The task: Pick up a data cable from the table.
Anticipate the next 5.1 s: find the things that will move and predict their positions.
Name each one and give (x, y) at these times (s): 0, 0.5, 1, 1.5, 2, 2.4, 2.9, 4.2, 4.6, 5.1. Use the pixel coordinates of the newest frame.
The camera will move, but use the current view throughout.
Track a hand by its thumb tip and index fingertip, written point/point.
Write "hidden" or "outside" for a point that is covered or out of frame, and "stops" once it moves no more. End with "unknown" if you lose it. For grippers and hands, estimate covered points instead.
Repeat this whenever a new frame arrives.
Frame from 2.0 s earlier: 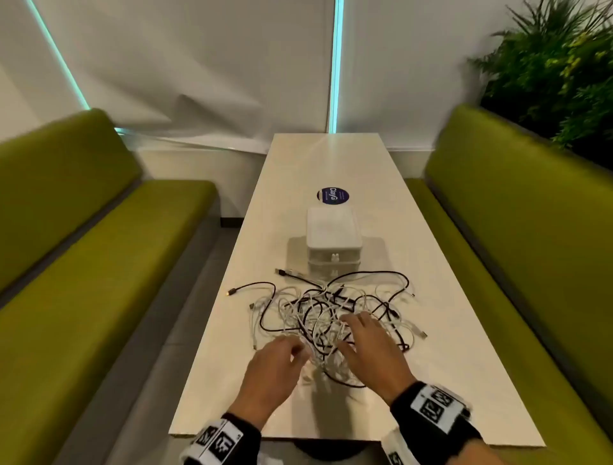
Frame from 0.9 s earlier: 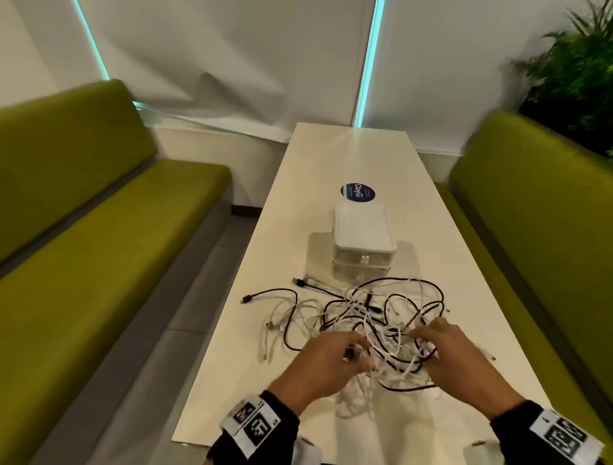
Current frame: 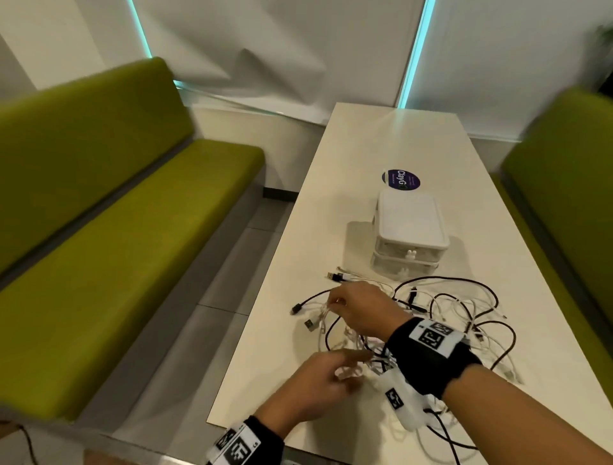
white data cable: (330, 309) (345, 343) (343, 327) (321, 337) (401, 320) (396, 298) (328, 277) (398, 321) (379, 289) (400, 325)
tangle of black and white cables: (421, 331) (441, 349) (441, 349) (431, 344) (442, 341) (447, 341) (429, 343) (439, 336) (427, 331) (431, 337)
left hand: (358, 375)/(373, 350) (345, 345)/(347, 336) (321, 297)/(348, 328) (294, 267)/(330, 307) (432, 328)/(417, 307) (398, 296)/(407, 299) (291, 249)/(302, 252) (376, 306)/(409, 265) (351, 275)/(366, 276) (390, 310)/(411, 289)
right hand: (332, 303)/(328, 307) (352, 352)/(354, 356) (351, 347)/(345, 338) (380, 333)/(409, 355) (394, 322)/(393, 329) (394, 302)/(406, 319) (400, 329)/(409, 352) (401, 321)/(389, 318) (405, 319)/(416, 336) (403, 318)/(400, 322)

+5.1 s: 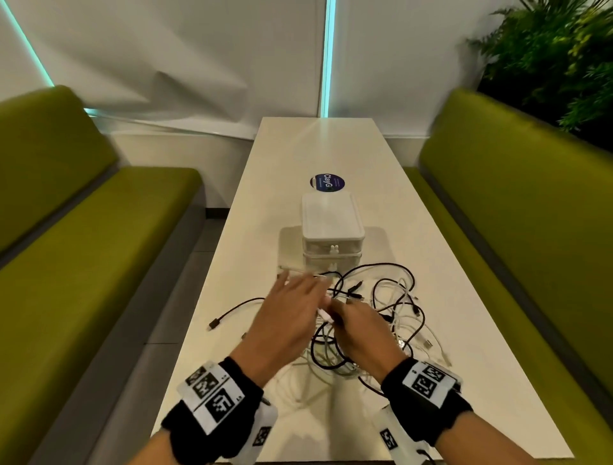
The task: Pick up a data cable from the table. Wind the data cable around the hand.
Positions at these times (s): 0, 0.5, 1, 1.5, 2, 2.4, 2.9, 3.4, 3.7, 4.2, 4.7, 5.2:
white data cable: (324, 315) (280, 265) (327, 303) (297, 285) (243, 264) (115, 329) (154, 324) (192, 284) (221, 283) (224, 301) (174, 321) (232, 266)
black data cable: (241, 305) (241, 305) (241, 305) (241, 305) (241, 305) (241, 305) (241, 305) (235, 272) (247, 282) (260, 292) (262, 320) (275, 279)
left hand: (307, 303)/(329, 280) (253, 265)/(267, 258) (313, 313)/(327, 307) (268, 285)/(286, 278) (218, 261)/(230, 263) (125, 266)/(135, 272) (125, 310)/(146, 302) (204, 261)/(234, 276) (240, 255)/(269, 287) (250, 255)/(287, 267) (263, 257)/(279, 279) (226, 266)/(244, 272)
right hand: (327, 309)/(328, 314) (333, 311)/(345, 327) (330, 310)/(337, 324) (328, 308)/(342, 326) (292, 295)/(308, 309) (227, 314)/(229, 307) (236, 323)/(230, 301) (237, 275)/(236, 275) (248, 282)/(242, 281) (263, 293)/(269, 301) (281, 300)/(309, 324) (300, 300)/(317, 317)

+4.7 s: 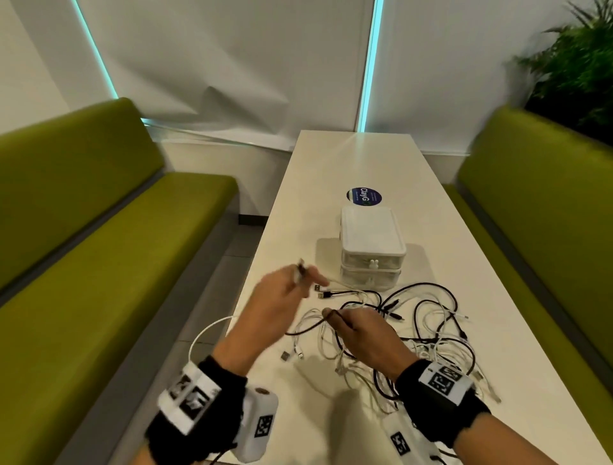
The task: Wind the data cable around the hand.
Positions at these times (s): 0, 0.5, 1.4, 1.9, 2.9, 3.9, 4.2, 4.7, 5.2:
white data cable: (230, 320) (279, 272) (325, 307) (307, 282) (245, 338) (242, 328) (284, 282) (241, 330) (207, 337)
black data cable: (308, 328) (319, 289) (341, 305) (332, 279) (342, 296) (343, 311) (314, 307) (301, 292) (243, 320)
tangle of black and white cables: (397, 336) (396, 332) (396, 334) (389, 334) (387, 325) (387, 329) (385, 329) (391, 332) (394, 330)
left hand: (316, 266)/(327, 289) (273, 272)/(290, 279) (314, 300)/(329, 297) (293, 279)/(309, 229) (313, 293)/(324, 290) (321, 307)/(329, 301) (270, 284)/(282, 275) (319, 325)/(334, 313) (201, 282)/(201, 284)
right hand: (324, 310)/(351, 336) (341, 312)/(357, 331) (341, 321)/(349, 328) (352, 323)/(349, 332) (350, 314)/(349, 312) (355, 328)/(364, 332) (357, 330)/(364, 333) (346, 322)/(355, 323) (308, 325)/(310, 324)

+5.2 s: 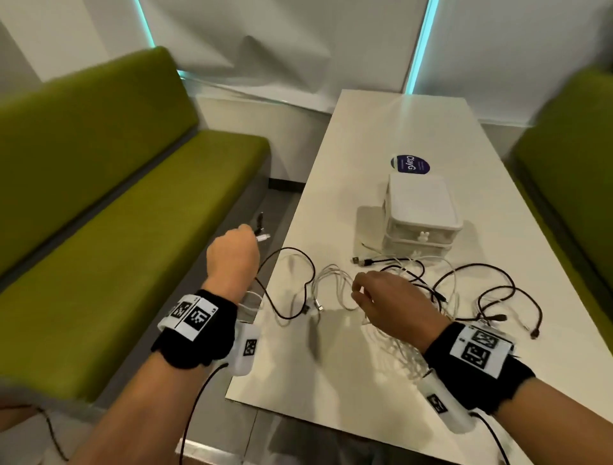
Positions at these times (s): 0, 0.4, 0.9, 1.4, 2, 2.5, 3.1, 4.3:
white data cable: (251, 292) (187, 227) (233, 289) (291, 263) (309, 267) (319, 266) (308, 268) (271, 288)
black data cable: (285, 280) (200, 283) (240, 252) (292, 255) (317, 262) (325, 259) (316, 260) (275, 295)
white data cable: (330, 280) (330, 280) (322, 294) (325, 272) (345, 310) (351, 302) (336, 284) (371, 296)
left hand: (247, 238)/(246, 240) (167, 236)/(174, 231) (237, 256)/(248, 253) (306, 244)/(323, 274) (332, 247)/(353, 276) (353, 255)/(364, 278) (330, 248)/(355, 266) (371, 281)/(351, 303)
right hand: (354, 291)/(355, 291) (312, 303)/(307, 303) (309, 314)/(313, 306) (322, 266)/(328, 267) (338, 262)/(326, 241) (345, 273)/(335, 266) (339, 287)/(343, 263) (357, 311)/(400, 316)

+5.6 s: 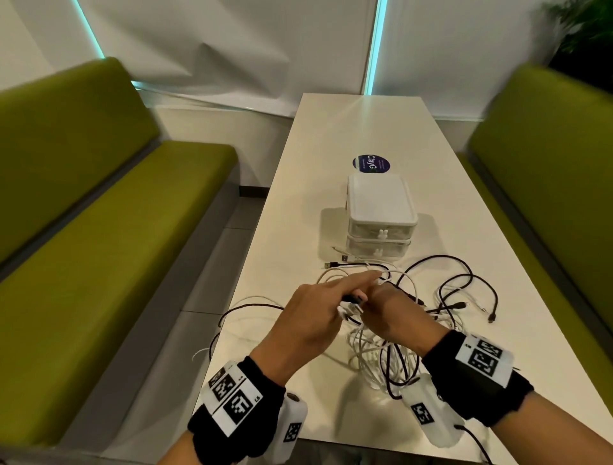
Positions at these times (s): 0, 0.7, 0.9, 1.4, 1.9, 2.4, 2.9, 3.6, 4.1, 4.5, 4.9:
white data cable: (235, 307) (277, 264) (252, 254) (216, 333) (276, 266) (313, 289) (224, 322) (280, 285) (229, 321) (223, 326) (235, 275)
black data cable: (239, 308) (228, 318) (252, 246) (232, 323) (224, 325) (233, 314) (241, 314) (224, 324) (243, 320) (232, 323) (221, 332)
white data cable: (351, 309) (311, 279) (300, 284) (328, 303) (307, 278) (321, 263) (322, 262) (307, 284) (303, 269) (302, 274) (267, 279)
tangle of black and white cables: (402, 316) (400, 310) (400, 310) (400, 310) (398, 307) (396, 303) (400, 291) (390, 284) (392, 285) (394, 286) (398, 293)
left hand: (327, 308)/(380, 269) (272, 253)/(290, 260) (248, 250)/(268, 255) (314, 309)/(343, 289) (270, 269)/(285, 274) (297, 287)/(327, 253) (322, 292)/(338, 287) (278, 280)/(292, 290) (319, 318)/(351, 284) (298, 302)/(316, 301) (223, 280)/(231, 285)
right hand: (350, 294)/(352, 305) (329, 331)/(339, 335) (335, 331)/(342, 335) (341, 303)/(334, 307) (349, 323)/(357, 325) (361, 313)/(352, 316) (352, 281)/(357, 284) (367, 309)/(374, 312) (359, 319)/(356, 310) (354, 320)/(354, 318) (322, 318)/(326, 308)

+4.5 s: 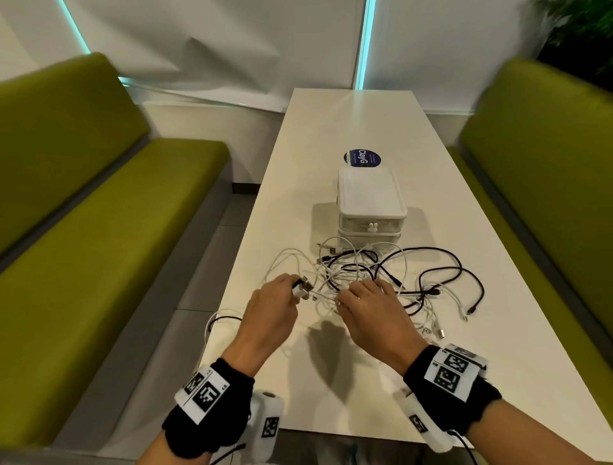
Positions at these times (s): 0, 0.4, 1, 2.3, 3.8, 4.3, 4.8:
white data cable: (213, 321) (224, 271) (210, 270) (277, 268) (265, 283) (262, 286) (217, 260)
black data cable: (222, 318) (212, 328) (197, 342) (216, 320) (225, 318) (225, 319) (213, 259)
white data cable: (292, 268) (258, 274) (212, 268) (283, 267) (269, 279) (268, 281) (219, 256)
white data cable: hidden (262, 289) (262, 289) (300, 268) (271, 288) (273, 288) (273, 283)
tangle of black and white cables: (383, 278) (387, 285) (386, 292) stops
left hand: (288, 296)/(306, 294) (212, 276)/(221, 281) (197, 280)/(219, 262) (295, 271)/(279, 288) (282, 261)/(316, 266) (291, 262)/(317, 271) (226, 234)/(283, 255)
right hand: (344, 313)/(344, 311) (312, 312)/(317, 302) (318, 310)/(316, 305) (320, 289)/(314, 271) (288, 300)/(293, 306) (293, 304)/(291, 314) (308, 306)/(335, 324)

